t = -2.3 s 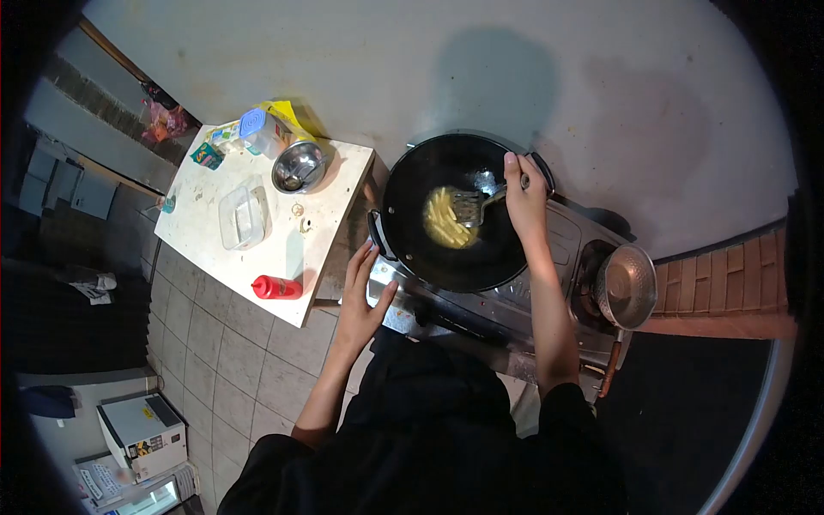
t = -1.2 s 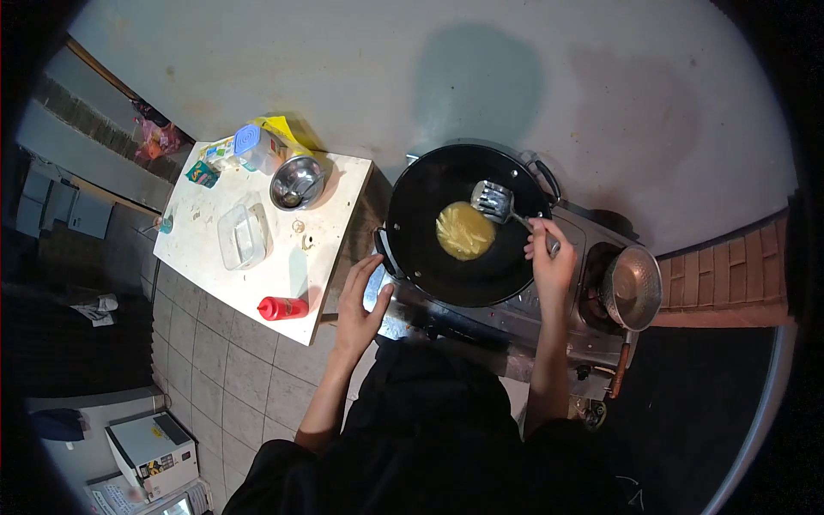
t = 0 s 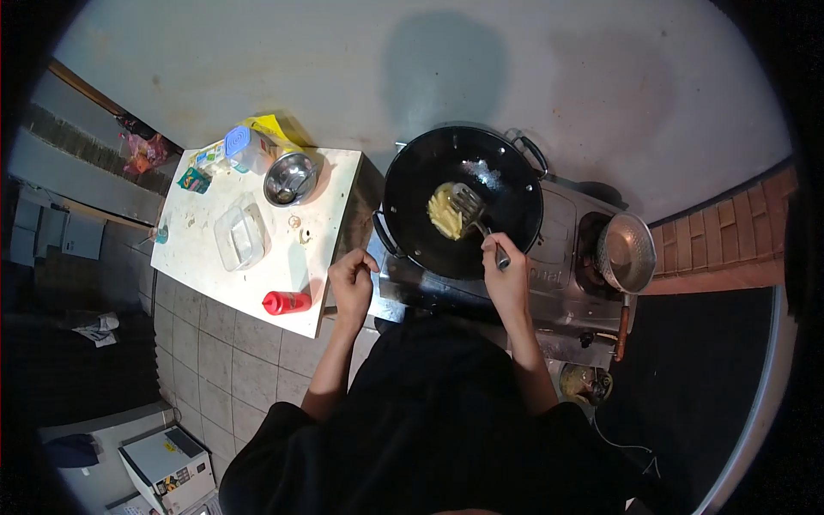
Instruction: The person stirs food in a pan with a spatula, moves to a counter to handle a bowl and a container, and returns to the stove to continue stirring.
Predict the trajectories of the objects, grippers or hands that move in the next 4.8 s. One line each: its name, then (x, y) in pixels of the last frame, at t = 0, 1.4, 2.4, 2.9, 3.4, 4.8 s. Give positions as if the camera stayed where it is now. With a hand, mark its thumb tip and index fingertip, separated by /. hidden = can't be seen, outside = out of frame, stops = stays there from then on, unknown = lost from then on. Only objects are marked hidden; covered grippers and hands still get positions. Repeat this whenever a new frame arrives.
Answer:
metal slotted spatula: (478, 221) (472, 212) (501, 199) (511, 198) (476, 211) (469, 217)
bunch of potato fries: (445, 212) (433, 205) (475, 211) (475, 211) (453, 213) (438, 228)
left hand: (359, 271)/(373, 267) (341, 284)/(358, 282) (379, 302)/(398, 255) (379, 297)/(399, 253) (375, 300)/(399, 256) (370, 327)/(381, 289)
right hand: (490, 241)/(491, 244) (484, 237)/(484, 240) (511, 230)/(511, 229) (515, 226)/(516, 226) (488, 233)/(489, 234) (491, 233)/(491, 238)

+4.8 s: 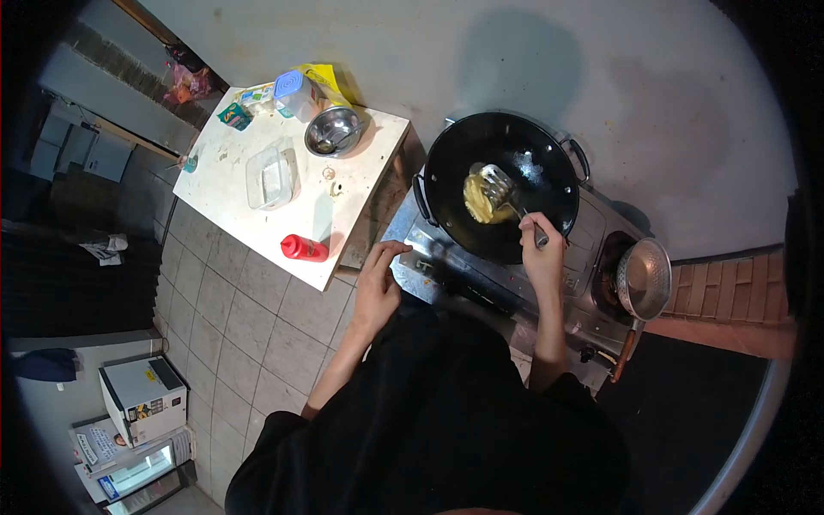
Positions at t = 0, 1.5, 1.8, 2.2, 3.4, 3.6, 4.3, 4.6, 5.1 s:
metal slotted spatula: (509, 200) (522, 201) (536, 194) (563, 193) (562, 171) (548, 177) (536, 168) (556, 181) (518, 179)
bunch of potato fries: (479, 200) (492, 192) (504, 191) (504, 191) (504, 191) (504, 191) (502, 186) (502, 186) (481, 180)
left hand: (388, 284)/(409, 249) (399, 258)/(421, 213) (399, 258)/(423, 217) (401, 265)/(424, 224) (404, 261)/(430, 219) (404, 259)/(431, 219) (403, 254)/(426, 214) unknown
right hand: (526, 219)/(525, 225) (539, 223)/(537, 226) (553, 220)/(551, 224) (582, 155)/(584, 172) (569, 145)/(572, 150) (563, 152)/(565, 163) (553, 159)/(555, 169) (565, 160)/(569, 174) (541, 157)/(543, 174)

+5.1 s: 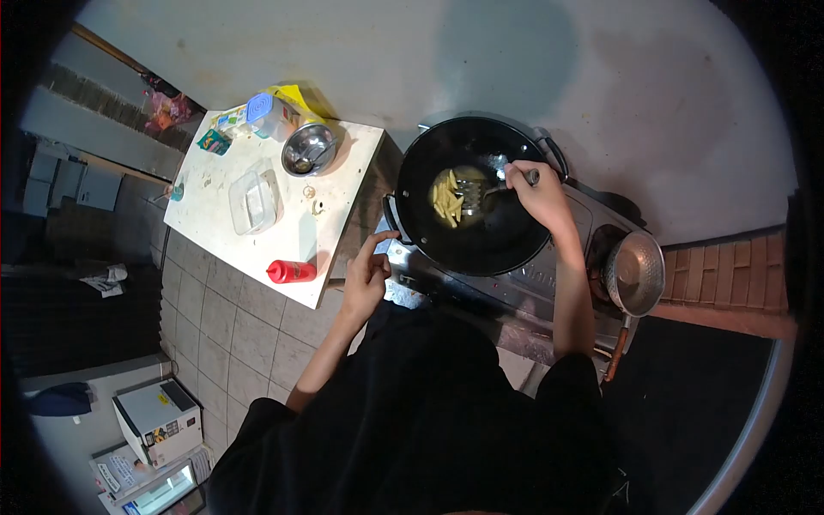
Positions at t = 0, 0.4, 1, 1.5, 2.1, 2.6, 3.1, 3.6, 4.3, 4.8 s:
metal slotted spatula: (488, 192) (489, 183) (497, 189) (493, 176) (477, 190) (528, 200) (509, 205) (493, 189) (528, 204) (532, 203)
bunch of potato fries: (447, 198) (461, 209) (460, 200) (445, 208) (438, 209) (465, 202) (464, 204) (457, 200) stops
left hand: (375, 274)/(396, 234) (376, 274)/(397, 234) (364, 272)/(384, 233) (359, 275)/(377, 237) (360, 277)/(380, 243) (369, 276)/(393, 247) (372, 274)/(398, 248) (375, 272)/(402, 244) (368, 281)/(393, 257) (373, 271)/(390, 253)
right hand: (510, 166)/(515, 182) (506, 167)/(511, 178) (515, 164)/(520, 179) (507, 158)/(513, 167) (499, 173)/(507, 186) (545, 172)/(553, 191) (532, 181)/(534, 197) (518, 184)/(522, 196) (551, 186)/(561, 207) (550, 187)/(558, 201)

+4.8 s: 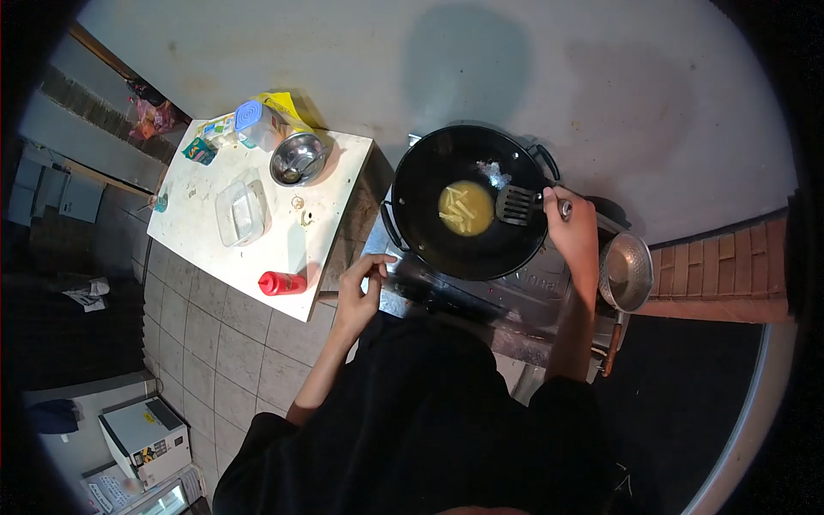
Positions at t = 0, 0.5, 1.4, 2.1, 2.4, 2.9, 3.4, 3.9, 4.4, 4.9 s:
metal slotted spatula: (530, 206) (506, 203) (504, 206) (502, 217) (480, 219) (505, 189) (506, 194) (484, 215) (528, 212) (499, 213)
bunch of potato fries: (460, 210) (463, 204) (468, 211) (460, 214) (443, 221) (464, 213) (464, 213) (458, 223) (468, 208) (462, 212)
left hand: (374, 278)/(391, 259) (352, 243)/(374, 221) (375, 242)/(384, 224) (368, 253)/(379, 235) (369, 254)/(382, 238) (376, 256)/(383, 268) (374, 254)/(354, 281) (375, 246)/(377, 256) (370, 247)/(375, 247) (363, 250)/(370, 251)
right hand: (548, 190)/(555, 204) (532, 185)/(534, 207) (526, 227)/(530, 233) (517, 234)/(518, 241) (502, 239)/(498, 250) (518, 228)/(522, 226) (522, 222)/(523, 223) (509, 237)/(507, 244) (547, 197)/(553, 216) (524, 181)/(528, 201)

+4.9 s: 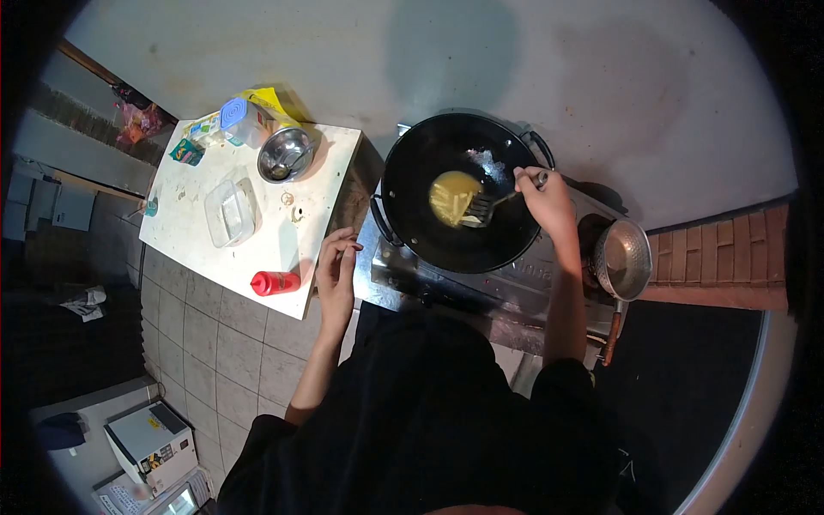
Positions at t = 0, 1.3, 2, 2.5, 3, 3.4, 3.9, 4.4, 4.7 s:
metal slotted spatula: (493, 203) (502, 197) (496, 206) (505, 195) (489, 206) (470, 208) (513, 187) (482, 207) (472, 211)
left hand: (353, 248)/(360, 248) (362, 242)/(370, 243) (349, 255)/(357, 252) (348, 257)/(354, 254) (356, 253)/(362, 247) (379, 253)/(382, 231) (380, 249)/(384, 227) (382, 248)/(385, 226) (382, 255)/(386, 234)
right hand: (518, 170)/(523, 191) (526, 213)/(522, 221) (502, 225)/(506, 230) (507, 229)/(511, 231) (495, 233)/(499, 239) (486, 242)/(490, 248) (514, 223)/(518, 225) (489, 234)/(493, 240) (479, 248)/(482, 250)

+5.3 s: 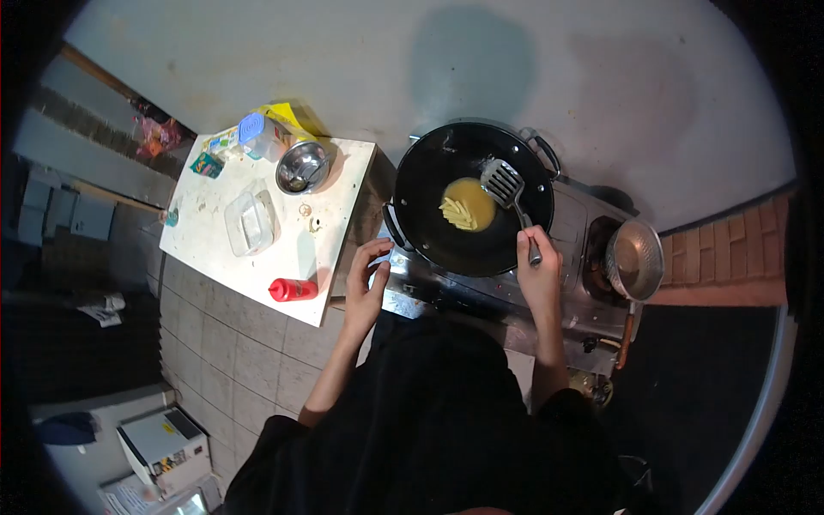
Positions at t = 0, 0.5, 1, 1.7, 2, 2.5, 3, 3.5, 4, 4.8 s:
metal slotted spatula: (515, 202) (495, 213) (480, 213) (512, 202) (499, 207) (480, 180) (483, 201) (506, 207) (475, 205) (517, 204)
left hand: (388, 264)/(392, 248) (384, 261)/(389, 252) (375, 278)/(392, 260) (375, 277)/(392, 269) (371, 281)/(381, 277) (363, 283)/(374, 278) (366, 281)/(376, 276) (369, 279)/(379, 275) (370, 282)/(381, 279) (371, 286)/(383, 281)
right hand: (523, 235)/(525, 239) (508, 235)/(509, 242) (498, 239)/(500, 247) (517, 231)/(519, 233) (505, 235)/(508, 238) (501, 225)/(501, 219) (505, 249)/(499, 242) (514, 235)/(514, 233) (497, 241)/(495, 240) (527, 234)/(525, 232)

